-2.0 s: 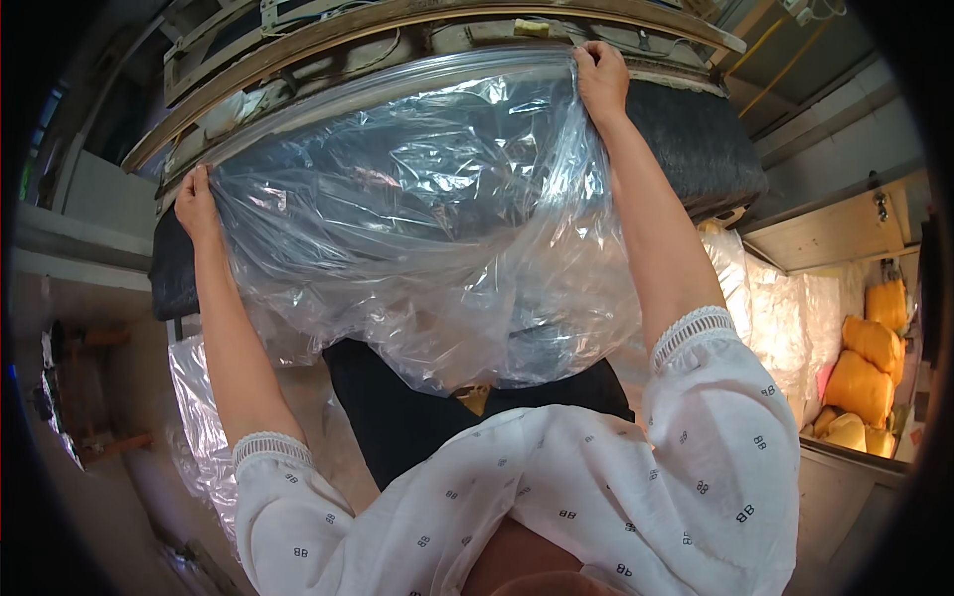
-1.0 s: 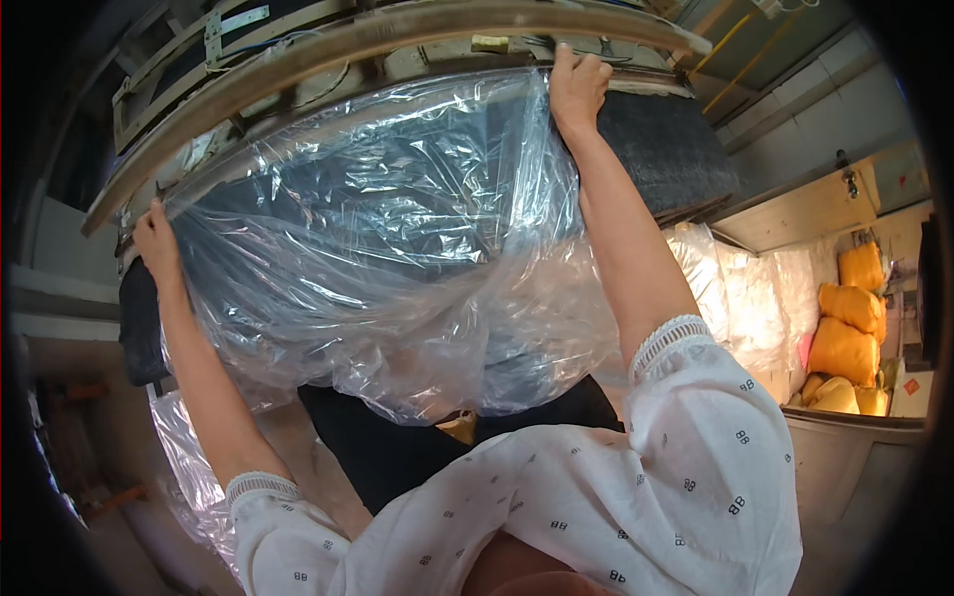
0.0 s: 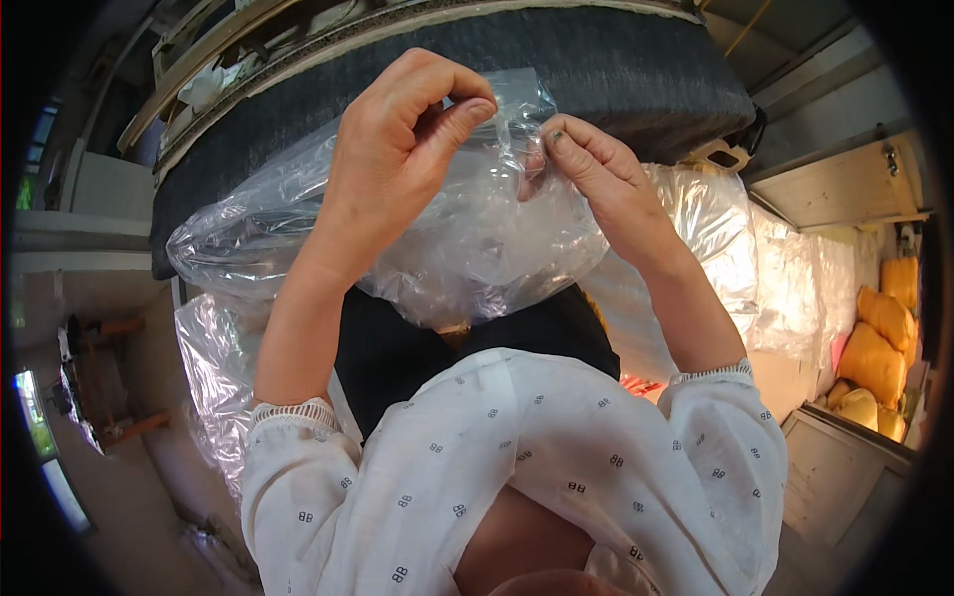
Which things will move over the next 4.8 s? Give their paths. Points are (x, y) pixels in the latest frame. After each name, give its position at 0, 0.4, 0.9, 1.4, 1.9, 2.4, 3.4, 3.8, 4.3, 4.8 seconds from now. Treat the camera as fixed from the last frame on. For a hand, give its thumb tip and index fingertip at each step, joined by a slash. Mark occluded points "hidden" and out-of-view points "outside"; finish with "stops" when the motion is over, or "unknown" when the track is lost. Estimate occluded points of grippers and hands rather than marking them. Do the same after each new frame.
large clear plastic bag: (425, 223) (419, 226) (395, 273) (484, 171) (523, 174) (468, 185) (397, 190) (360, 221) (387, 228) (420, 200)
left hand: (484, 121)/(487, 113) (490, 191)/(477, 170) (347, 399)/(327, 410) (162, 190)/(163, 183) (142, 283)/(140, 283) (131, 256)/(126, 250) (149, 189)/(151, 190) stops
right hand: (548, 148)/(529, 161) (515, 199)/(490, 189) (493, 118)/(479, 136) unknown

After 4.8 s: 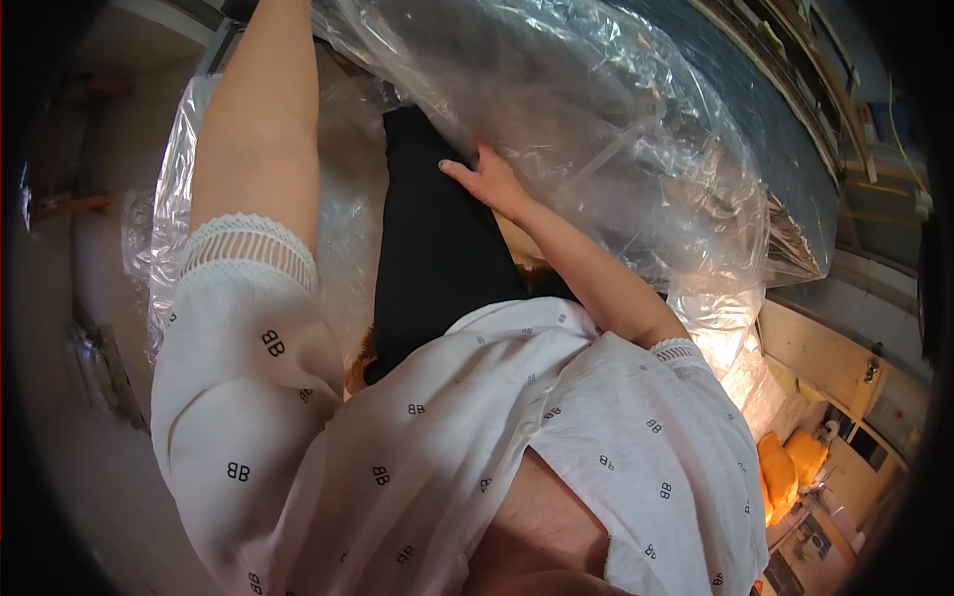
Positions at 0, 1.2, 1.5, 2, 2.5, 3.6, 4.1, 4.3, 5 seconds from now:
large clear plastic bag: (589, 134) (607, 124) (680, 215) (650, 158) (729, 211) (623, 167) (627, 173) (671, 134) (594, 105)
left hand: outside outside outside outside outside (137, 34)/(136, 44) (102, 111)/(105, 106) (122, 27)/(131, 14) outside
right hand: (458, 160)/(481, 133) (695, 226)/(670, 228) (828, 447)/(841, 424) (760, 320)/(766, 306) (909, 321)/(916, 324) (794, 198)/(806, 179) (808, 156)/(809, 148) (857, 168)/(854, 159) (834, 178)/(834, 181)

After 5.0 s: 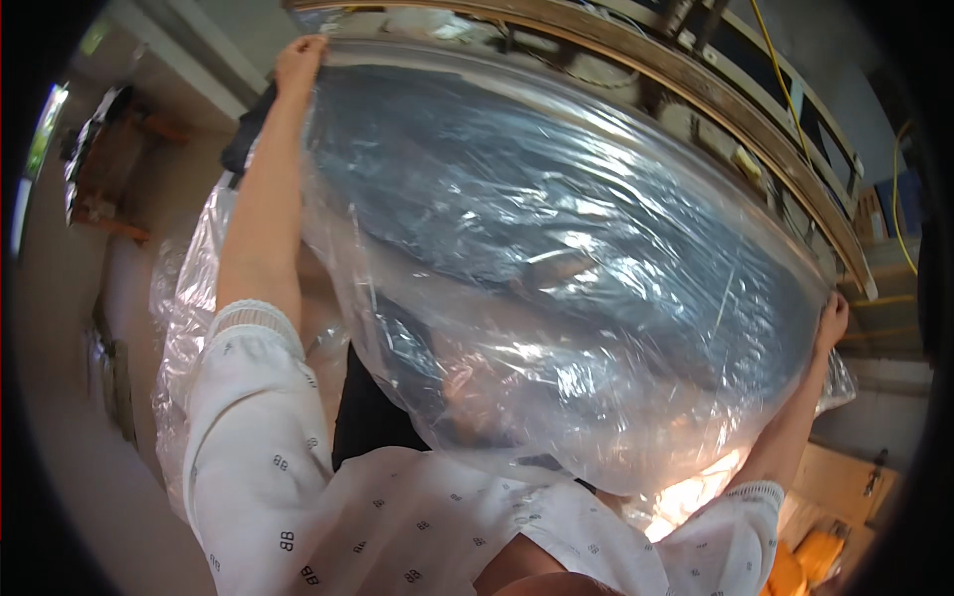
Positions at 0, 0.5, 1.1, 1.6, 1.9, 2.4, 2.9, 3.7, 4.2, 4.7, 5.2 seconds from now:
large clear plastic bag: (544, 276) (541, 260) (549, 290) (597, 313) (604, 318) (565, 312) (554, 306) (564, 309) (575, 299) (553, 261) (570, 254)
left hand: (322, 39)/(322, 42) (295, 41)/(305, 44) (209, 78)/(210, 81) (501, 155)/(495, 134) (490, 168)/(480, 165) (318, 123)/(315, 121) (330, 119)/(322, 117) (249, 156)/(249, 151) (241, 126)/(248, 116) (387, 35)/(381, 36) (366, 39)/(353, 48)
right hand: (832, 292)/(832, 293) (839, 293)/(838, 303) (803, 336)/(809, 341) (726, 427)/(715, 422) (808, 421)/(804, 421) (756, 343)/(773, 321) (769, 333)/(786, 329) (776, 300)/(779, 302) (836, 269)/(832, 266) (805, 254)/(805, 256) (818, 262)/(820, 272)

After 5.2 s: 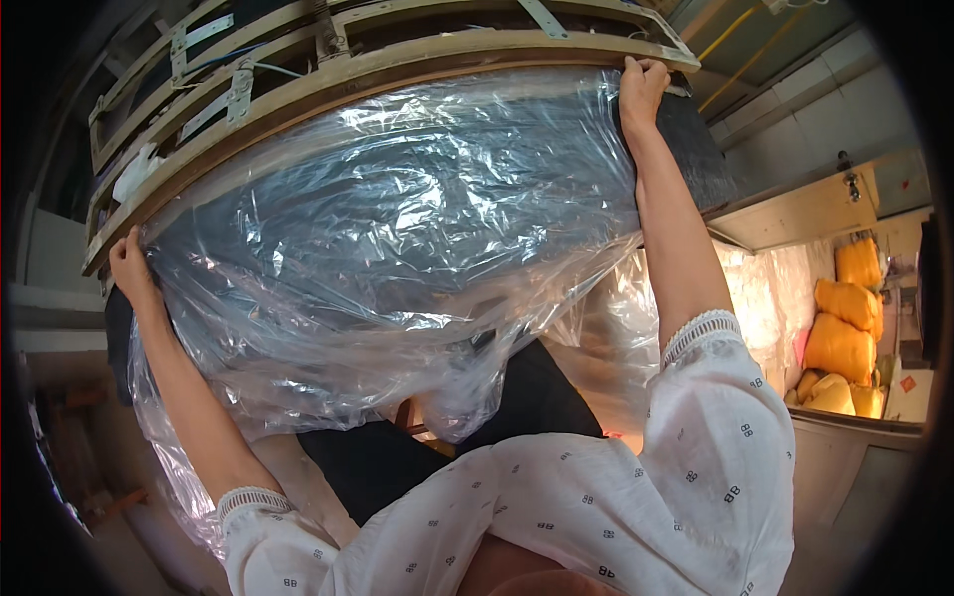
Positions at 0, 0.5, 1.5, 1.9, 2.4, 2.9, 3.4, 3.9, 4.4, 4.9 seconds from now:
large clear plastic bag: (395, 246) (376, 276) (335, 457) (326, 507) (340, 453) (354, 477) (302, 543) (312, 567) (312, 567) hidden
left hand: (131, 228)/(131, 240) (112, 301)/(112, 294) (236, 483)/(216, 471) unknown
right hand: (628, 58)/(640, 64) (654, 75)/(643, 86) (675, 102)/(670, 96) (667, 101)/(667, 91) (661, 118)/(665, 107) (662, 128)/(664, 114) (660, 130)/(660, 112) (663, 126)/(664, 111) (680, 138)/(680, 125) (710, 213)/(715, 210)

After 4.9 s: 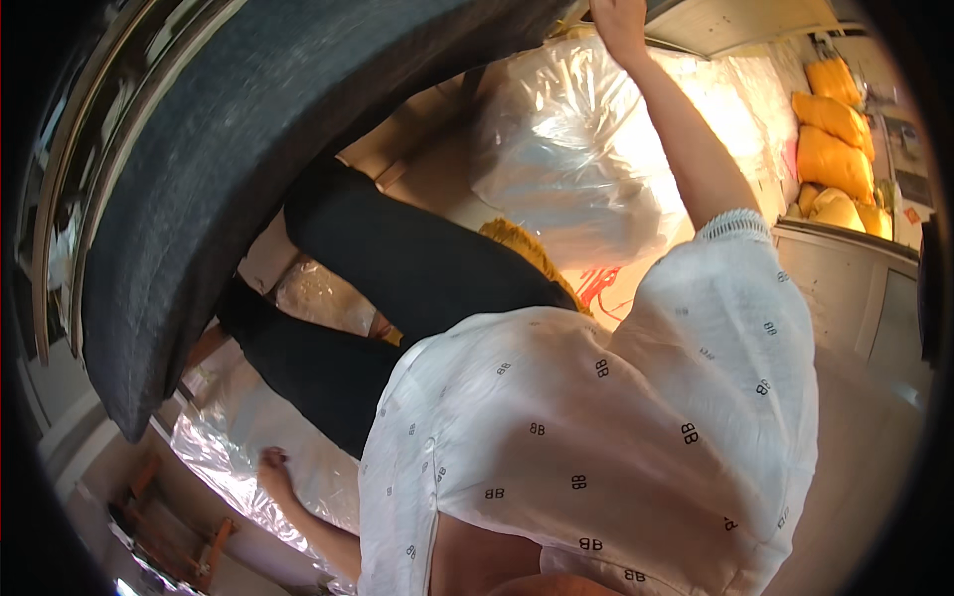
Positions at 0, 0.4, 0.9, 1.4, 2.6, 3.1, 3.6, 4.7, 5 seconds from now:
clear plastic sheet: (574, 149) (568, 132) (577, 139) (629, 128) (342, 261) (277, 263) (373, 214) (340, 170) (316, 157)
left hand: (279, 458)/(284, 460) (129, 335)/(126, 326) (132, 223)/(134, 236) (172, 197)/(165, 193) (130, 341)/(106, 357) (100, 377)/(98, 384) (111, 329)/(95, 341) (104, 311)/(91, 335) (103, 304)/(89, 329)
right hand: outside (548, 85)/(561, 96) (598, 131)/(590, 128) (592, 47)/(570, 56) (282, 121)/(255, 94) (198, 234)/(188, 222) (687, 113)/(684, 108) outside outside

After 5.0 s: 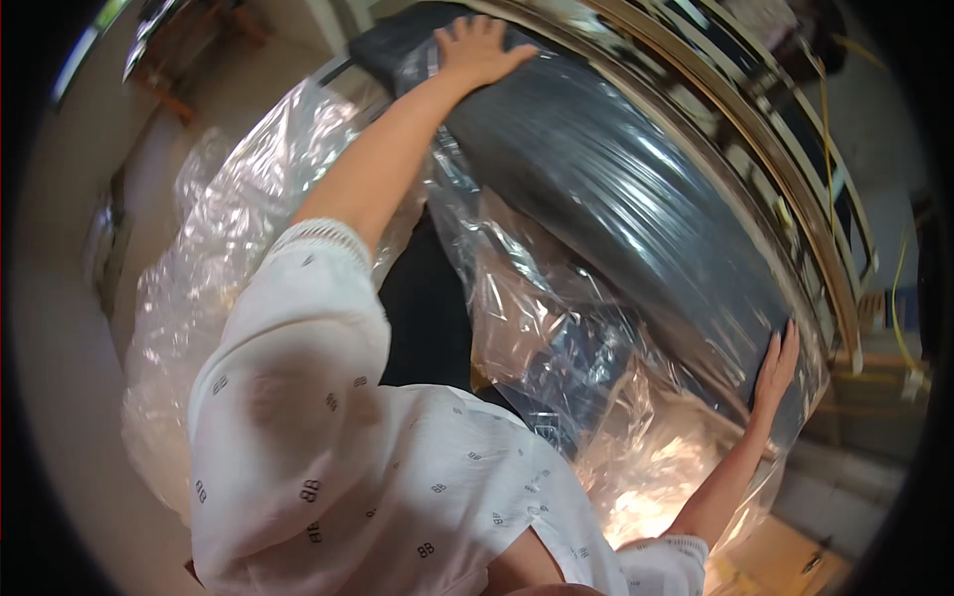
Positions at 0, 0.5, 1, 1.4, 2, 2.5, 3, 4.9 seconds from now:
clear plastic sheet: (611, 276) (621, 252) (632, 251) (634, 213) stops
clear plastic sheet: (246, 201) (249, 214) (246, 217) (209, 211) (457, 307) (596, 460) (623, 387) (554, 233)
left hand: (530, 53)/(498, 18) (349, 107)/(339, 109) (292, 155)/(298, 151) (310, 186)/(316, 179) (349, 221)/(348, 197) (571, 321)/(572, 299) (518, 268)/(507, 250) (452, 29)/(439, 30)
right hand: (780, 339)/(792, 321) (791, 344)/(803, 330) (808, 329)/(818, 316) (408, 259)/(419, 194) (787, 550)/(813, 536) outside/(783, 595) (769, 435)/(764, 429) (774, 417)/(774, 424)

